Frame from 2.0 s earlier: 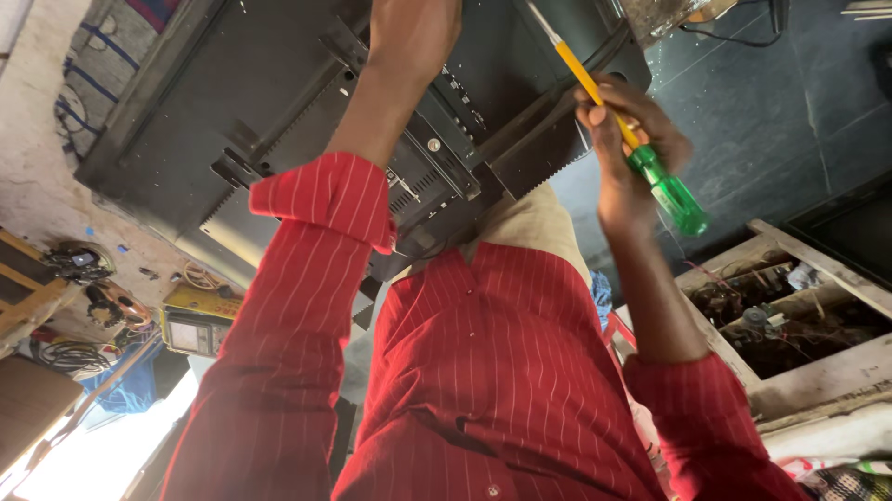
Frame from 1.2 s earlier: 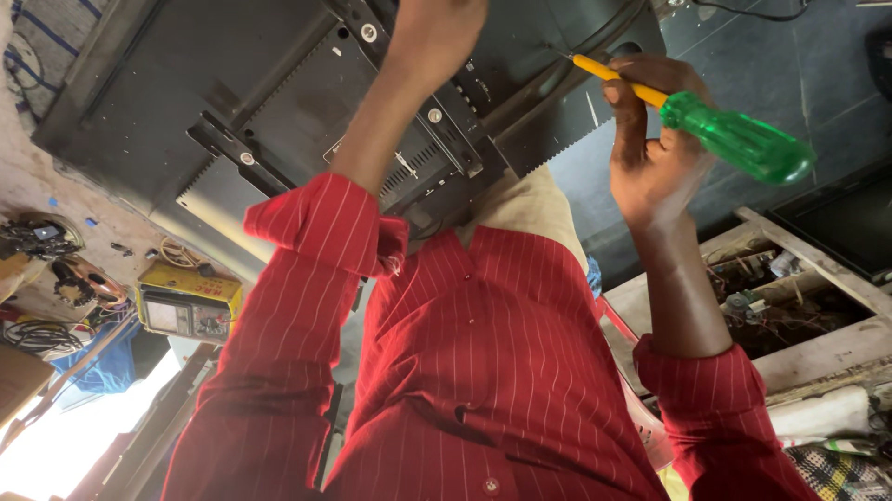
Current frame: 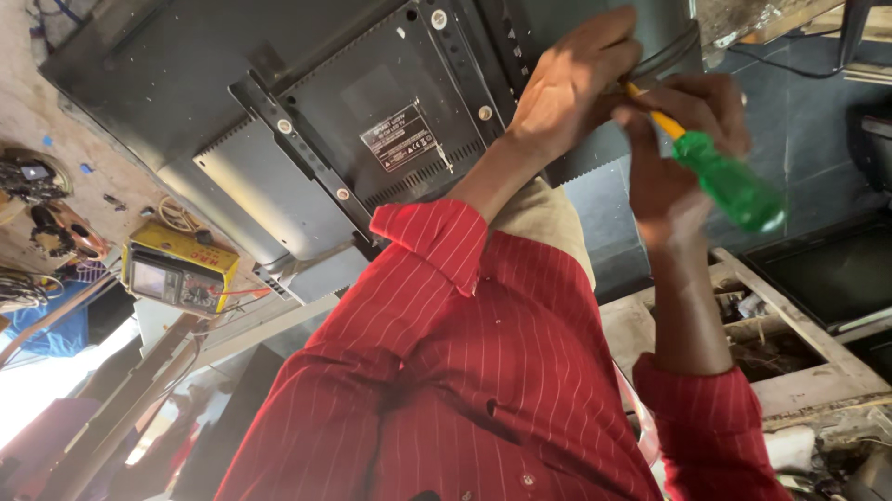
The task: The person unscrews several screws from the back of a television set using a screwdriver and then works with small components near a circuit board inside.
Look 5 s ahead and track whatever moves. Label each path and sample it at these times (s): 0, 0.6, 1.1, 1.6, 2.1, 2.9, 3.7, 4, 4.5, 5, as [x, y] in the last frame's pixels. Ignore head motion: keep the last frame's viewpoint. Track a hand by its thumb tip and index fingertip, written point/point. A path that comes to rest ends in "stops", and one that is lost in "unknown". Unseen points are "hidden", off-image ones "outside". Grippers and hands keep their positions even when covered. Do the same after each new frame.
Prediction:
screwdriver with green handle and yellow shaft: [694, 147] [729, 124] [712, 135] [685, 147] [688, 147] [707, 170] [674, 162] [684, 149] [742, 162] [638, 10]
left hand: [629, 98]/[619, 68] [589, 76]/[599, 49] [574, 67]/[588, 48] [571, 70]/[586, 52] [574, 71]/[584, 57] [580, 80]/[579, 58] [571, 79]/[579, 64] [576, 81]/[584, 65] [576, 80]/[594, 30] [501, 62]/outside
right hand: [624, 105]/[644, 91] [651, 98]/[676, 77] [647, 102]/[667, 83] [628, 108]/[649, 104] [635, 101]/[652, 97] [652, 122]/[671, 115] [618, 108]/[645, 105] [625, 105]/[648, 97] [670, 100]/[687, 89] [551, 12]/outside

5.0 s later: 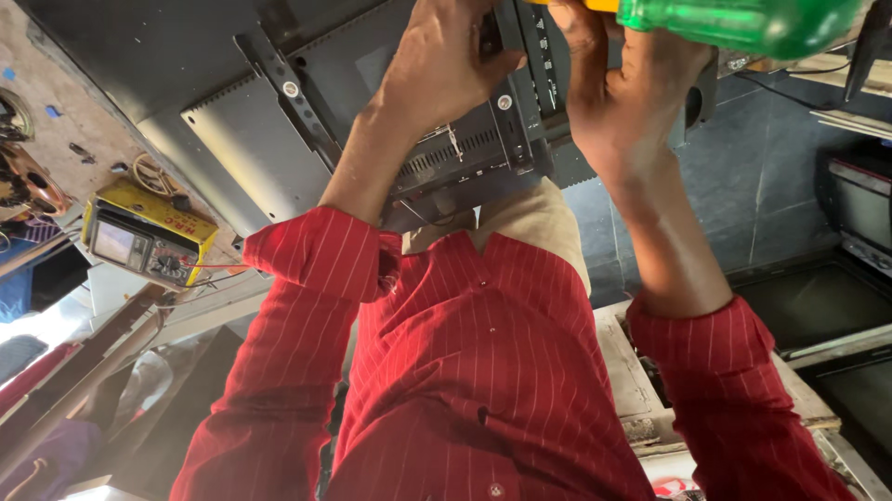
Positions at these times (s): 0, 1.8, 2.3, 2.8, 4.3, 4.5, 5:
screwdriver with green handle and yellow shaft: [662, 11] hidden [717, 145] [690, 157] [675, 163] [701, 144] [768, 195]

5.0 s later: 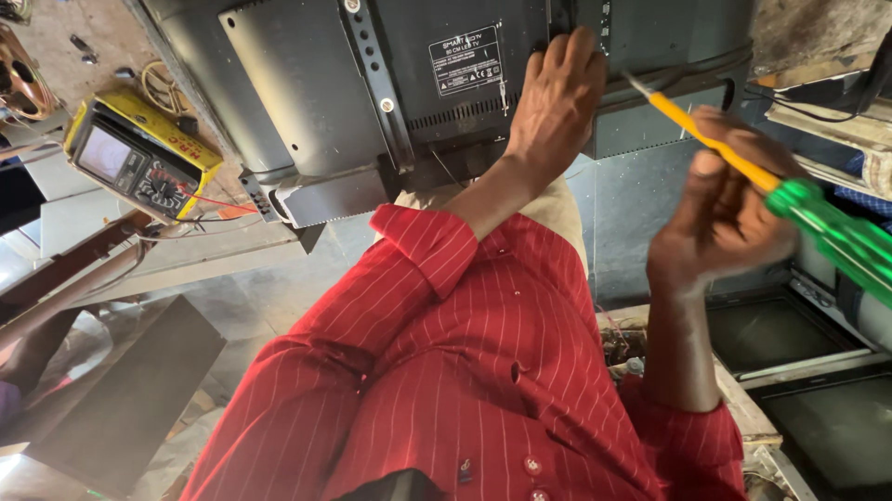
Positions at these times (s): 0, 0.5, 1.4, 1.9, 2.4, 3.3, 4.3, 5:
screwdriver with green handle and yellow shaft: [780, 192] [599, 222] [554, 185] [490, 211] [475, 237] [425, 277] [643, 18] [619, 31]
left hand: [580, 89]/[592, 70] [415, 126]/[413, 105] [471, 140]/[455, 119] [463, 164]/[453, 154] [456, 171]/[448, 164] [423, 178]/[426, 161] [422, 79]/[436, 75] [495, 70]/[491, 26]
right hand: [713, 149]/[737, 134] [558, 178]/[559, 169] [503, 163]/[503, 153] [468, 192]/[451, 169] [447, 215]/[441, 187] [419, 243]/[406, 220] outside [552, 6]/outside

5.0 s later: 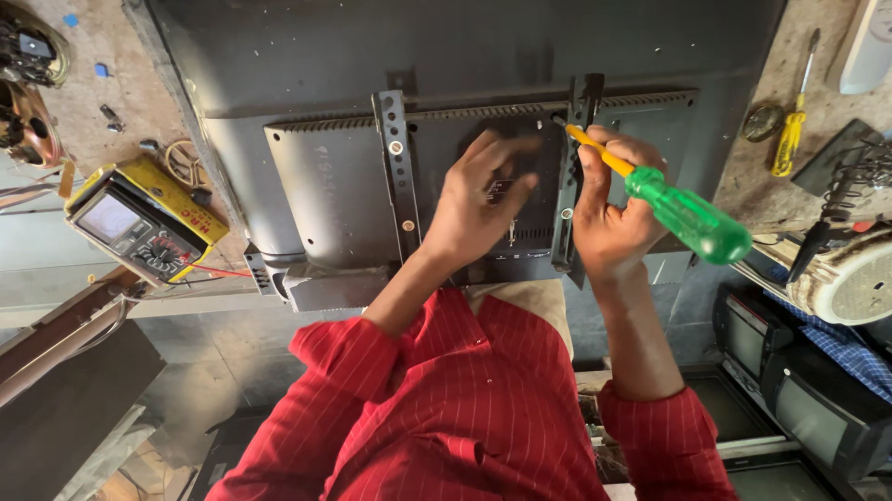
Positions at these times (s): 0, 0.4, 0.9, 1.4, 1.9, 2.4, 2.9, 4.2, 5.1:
screwdriver with green handle and yellow shaft: [645, 184] [664, 170] [682, 162] [683, 160] [662, 163] [655, 149] [685, 132] [662, 122] [517, 130]
left hand: [530, 181]/[533, 147] [575, 139]/[576, 116] [586, 134]/[588, 115] [580, 132]/[580, 102] [588, 122]/[584, 93] [589, 120]/[573, 90] [593, 112]/[581, 94] [569, 110]/[563, 83] [384, 168]/[348, 145]
right hand: [590, 148]/[608, 149] [587, 148]/[595, 137] [603, 133]/[615, 116] [596, 130]/[606, 113] [584, 128]/[604, 121] [590, 119]/[603, 111] [605, 129]/[625, 100] [585, 121]/[601, 106] [463, 128]/[461, 123]

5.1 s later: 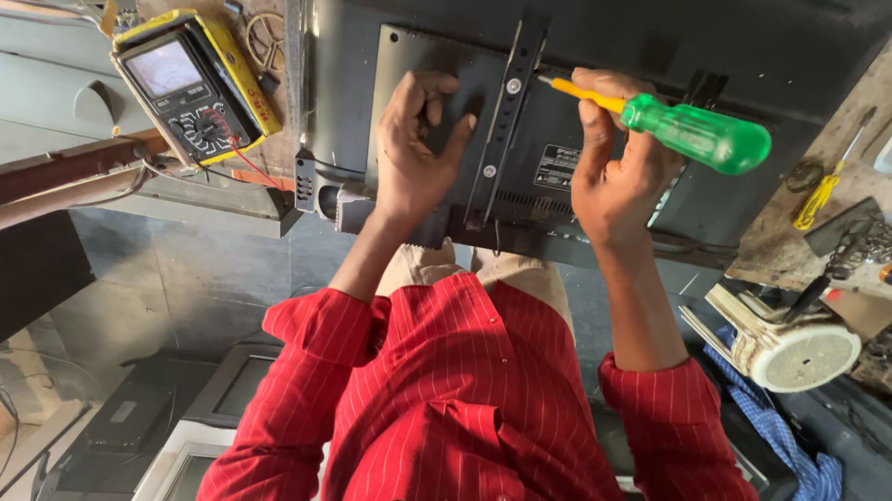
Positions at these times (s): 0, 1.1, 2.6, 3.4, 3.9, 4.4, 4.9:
screwdriver with green handle and yellow shaft: [645, 113] [637, 101] [639, 101] [618, 139] [651, 141] [728, 183] [517, 73]
left hand: [472, 121]/[455, 85] [575, 96]/[575, 74] [562, 99]/[559, 74] [567, 103]/[556, 79] [558, 122]/[547, 51] [541, 109]/[544, 78] [385, 88]/[387, 39]
right hand: [590, 97]/[592, 91] [560, 92]/[577, 75] [562, 90]/[579, 71] [560, 99]/[579, 82] [590, 113]/[613, 87] [625, 146]/[668, 120] [457, 61]/[458, 51]

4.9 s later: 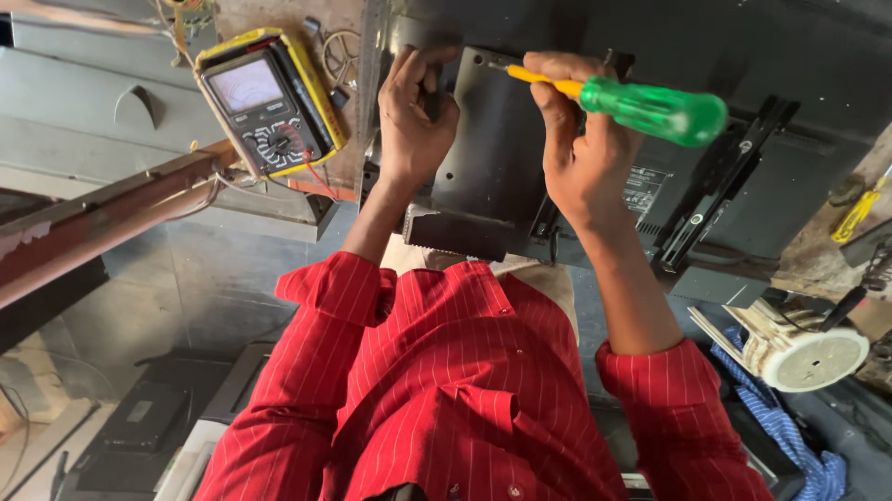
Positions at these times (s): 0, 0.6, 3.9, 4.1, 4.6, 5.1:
screwdriver with green handle and yellow shaft: [602, 96] [556, 69] [572, 43] [579, 43] [593, 52] [572, 70]
left hand: [442, 101]/[452, 55] [492, 78]/[494, 40] [457, 40]/[454, 38] [461, 60]/[449, 43] [476, 72]/[470, 43] [505, 88]/[481, 42]
right hand: [541, 83]/[544, 73] [491, 62]/[508, 54] [513, 63]/[532, 51] [514, 58]/[534, 55] [525, 62]/[533, 54] [509, 68]/[512, 53]

